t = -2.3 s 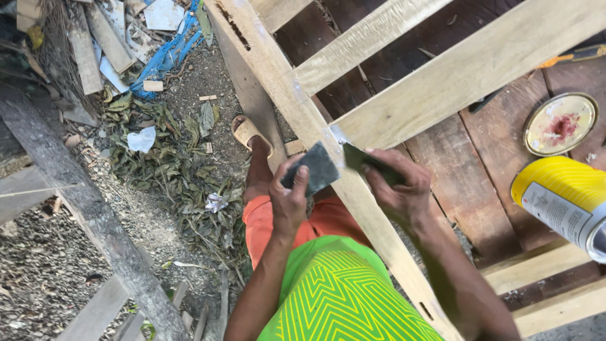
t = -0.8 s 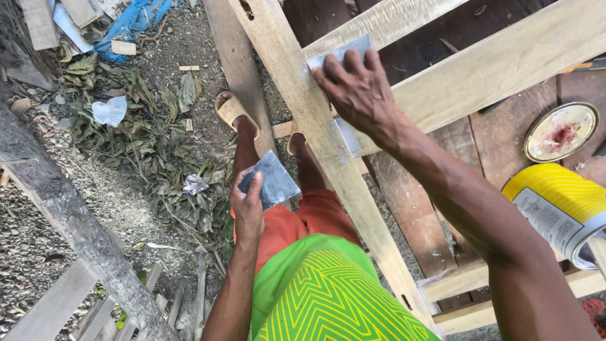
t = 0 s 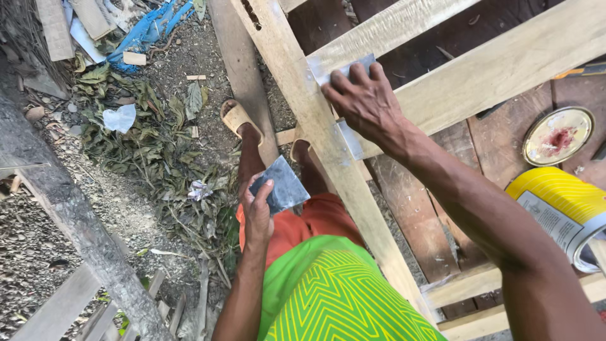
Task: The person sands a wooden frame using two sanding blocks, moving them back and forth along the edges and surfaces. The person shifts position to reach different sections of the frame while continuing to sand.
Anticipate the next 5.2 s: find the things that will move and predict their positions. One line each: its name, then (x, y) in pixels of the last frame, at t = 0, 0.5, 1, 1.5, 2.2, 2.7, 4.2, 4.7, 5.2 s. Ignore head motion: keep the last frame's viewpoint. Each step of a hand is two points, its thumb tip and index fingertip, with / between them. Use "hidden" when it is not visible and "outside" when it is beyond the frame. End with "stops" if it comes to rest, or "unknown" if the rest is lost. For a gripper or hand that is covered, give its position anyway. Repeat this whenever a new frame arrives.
blue-gray metal scraper with black grip: (280, 186) (277, 193) (279, 191) (274, 191) (278, 189) (300, 173) (377, 226) (337, 213) (293, 217)
dark metal scraper with black grip: (347, 71) (346, 72) (350, 79) (356, 82) (337, 52) (326, 182) (404, 246) (430, 212) (412, 129)
left hand: (269, 180)/(272, 172) (266, 185)/(267, 177) (267, 186)/(267, 177) (262, 188)/(262, 179) (265, 188)/(265, 179) (293, 170)/(296, 158) (366, 235)/(366, 230) (336, 207)/(334, 207) (281, 213)/(283, 222)
right hand: (335, 96)/(330, 83) (330, 96)/(327, 84) (343, 109)/(331, 94) (360, 115)/(339, 103) (329, 82)/(323, 77) (329, 204)/(327, 181) (411, 246)/(415, 240) (429, 215)/(436, 205) (420, 137)/(411, 128)

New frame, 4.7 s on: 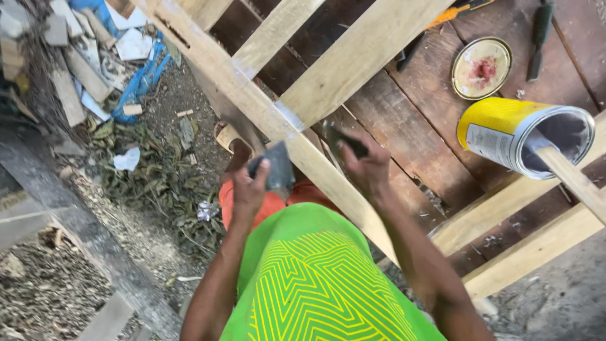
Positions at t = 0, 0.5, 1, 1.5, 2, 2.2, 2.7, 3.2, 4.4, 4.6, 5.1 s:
blue-gray metal scraper with black grip: (273, 167) (239, 179) (235, 175) (240, 183) (245, 181) (250, 186) (256, 183) (255, 182) (279, 153) (296, 147) (306, 158)
dark metal scraper with black grip: (342, 143) (321, 85) (317, 84) (330, 103) (330, 93) (339, 85) (339, 91) (346, 96) (321, 130) (319, 148) (332, 184)
left hand: (267, 160)/(271, 164) (226, 176)/(233, 186) (222, 176)/(229, 180) (227, 182)/(231, 184) (233, 182)/(240, 181) (238, 186)/(246, 188) (245, 180)/(252, 176) (242, 181)/(249, 175) (271, 150)/(272, 144) (289, 150)/(292, 142) (294, 153)/(295, 143)
right hand: (342, 145)/(346, 135) (330, 90)/(321, 85) (329, 93)/(316, 87) (334, 123)/(320, 115) (339, 115)/(319, 111) (355, 108)/(331, 108) (352, 112)/(332, 109) (352, 116)/(333, 108) (323, 135)/(315, 122) (311, 172)/(306, 154) (325, 187)/(328, 167)

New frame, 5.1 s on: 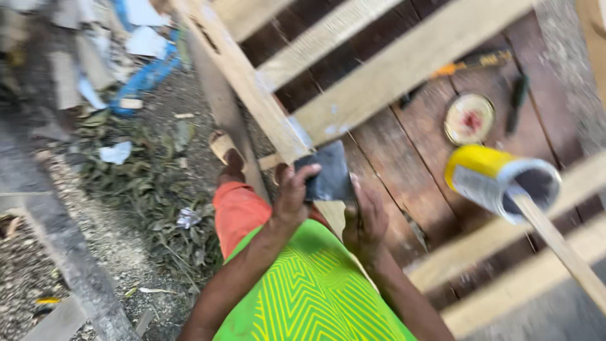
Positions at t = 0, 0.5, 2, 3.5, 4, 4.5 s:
blue-gray metal scraper with black grip: (324, 172) (295, 179) (77, 96) (157, 110) (150, 126) (152, 115)
dark metal scraper with black grip: (354, 197) (351, 224) (171, 48) outside outside outside
left hand: (315, 166)/(316, 157) (289, 175)/(300, 164) (60, 89)/(82, 82) (146, 110)/(152, 104) (138, 129)/(140, 125) (141, 115)/(146, 110)
right hand: (346, 199)/(354, 180) (364, 227)/(364, 213) (184, 58)/(172, 43) outside outside outside

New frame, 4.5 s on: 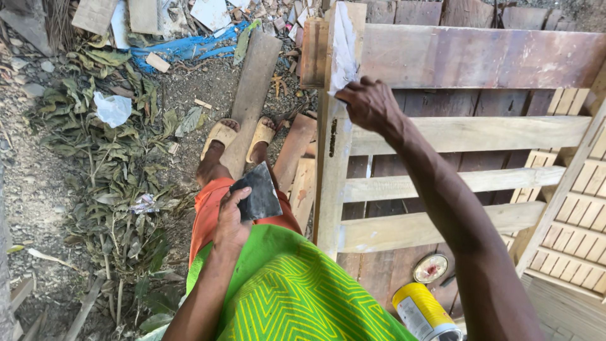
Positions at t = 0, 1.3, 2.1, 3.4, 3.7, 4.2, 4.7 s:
blue-gray metal scraper with black grip: (256, 193) (342, 246) outside outside outside outside outside
dark metal scraper with black grip: (341, 92) (396, 293) outside outside outside outside outside
left hand: (247, 190)/(250, 181) (339, 238)/(346, 234) (420, 334)/(423, 325) outside outside outside outside
right hand: (351, 98)/(339, 96) (387, 300)/(401, 294) outside/(398, 337) outside outside outside outside

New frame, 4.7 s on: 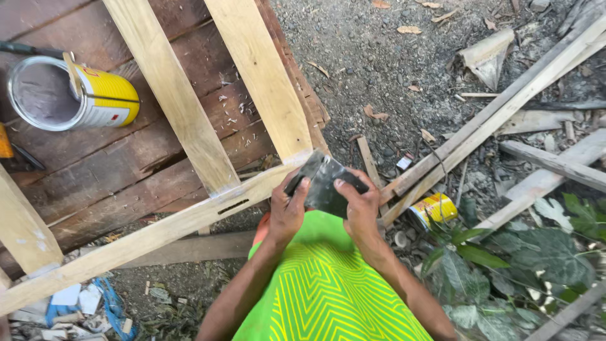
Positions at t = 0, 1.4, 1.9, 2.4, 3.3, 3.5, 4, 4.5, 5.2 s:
blue-gray metal scraper with black grip: (305, 174) (283, 212) (274, 218) (291, 202) (325, 146) (319, 151) (311, 159) (313, 161) (324, 132)
dark metal scraper with black grip: (333, 188) (301, 131) (291, 128) (300, 129) (258, 42) (264, 47) (256, 53) stops
left hand: (305, 182)/(309, 169) (271, 229)/(279, 218) (264, 235)/(277, 224) (281, 220)/(289, 209) (322, 153)/(313, 152) (318, 159)/(310, 157) (307, 168)/(299, 165) (309, 169)/(304, 163) (324, 139)/(318, 140)
right hand: (337, 185)/(339, 172) (319, 137)/(302, 144) (314, 137)/(296, 142) (319, 133)/(306, 140) (278, 44)/(268, 57) (273, 39)/(264, 53) (267, 50)/(257, 60) (271, 53)/(257, 63) (259, 41)/(259, 58)

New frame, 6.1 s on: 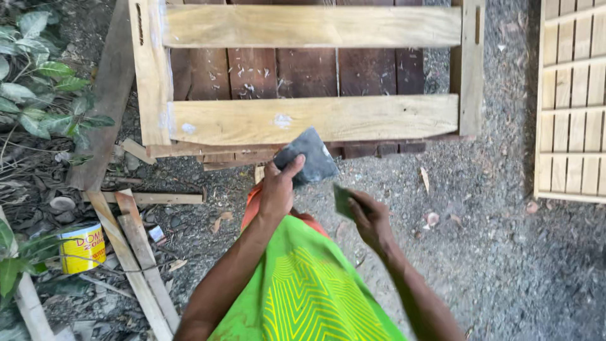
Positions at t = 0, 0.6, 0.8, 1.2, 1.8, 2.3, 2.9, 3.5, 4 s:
blue-gray metal scraper with black grip: (307, 158) (343, 155) (338, 143) (342, 121) (344, 123) (345, 119) (342, 121) (394, 142) (414, 134)
dark metal scraper with black grip: (345, 201) (371, 167) (417, 147) (413, 105) (412, 113) (421, 104) (426, 107) (418, 158) (435, 166)
left hand: (300, 158)/(300, 148) (347, 157)/(349, 154) (338, 129)/(335, 124) (336, 107)/(335, 103) (339, 106)/(338, 104) (338, 104)/(338, 103) (335, 109)/(335, 113) (394, 133)/(393, 126) (412, 132)/(410, 137)
right hand: (346, 203)/(344, 191) (378, 168)/(381, 161) (415, 148)/(419, 138) (419, 113)/(415, 107) (413, 122)/(407, 112) (425, 121)/(409, 110) (429, 120)/(414, 115) (415, 160)/(415, 152) (442, 164)/(442, 158)

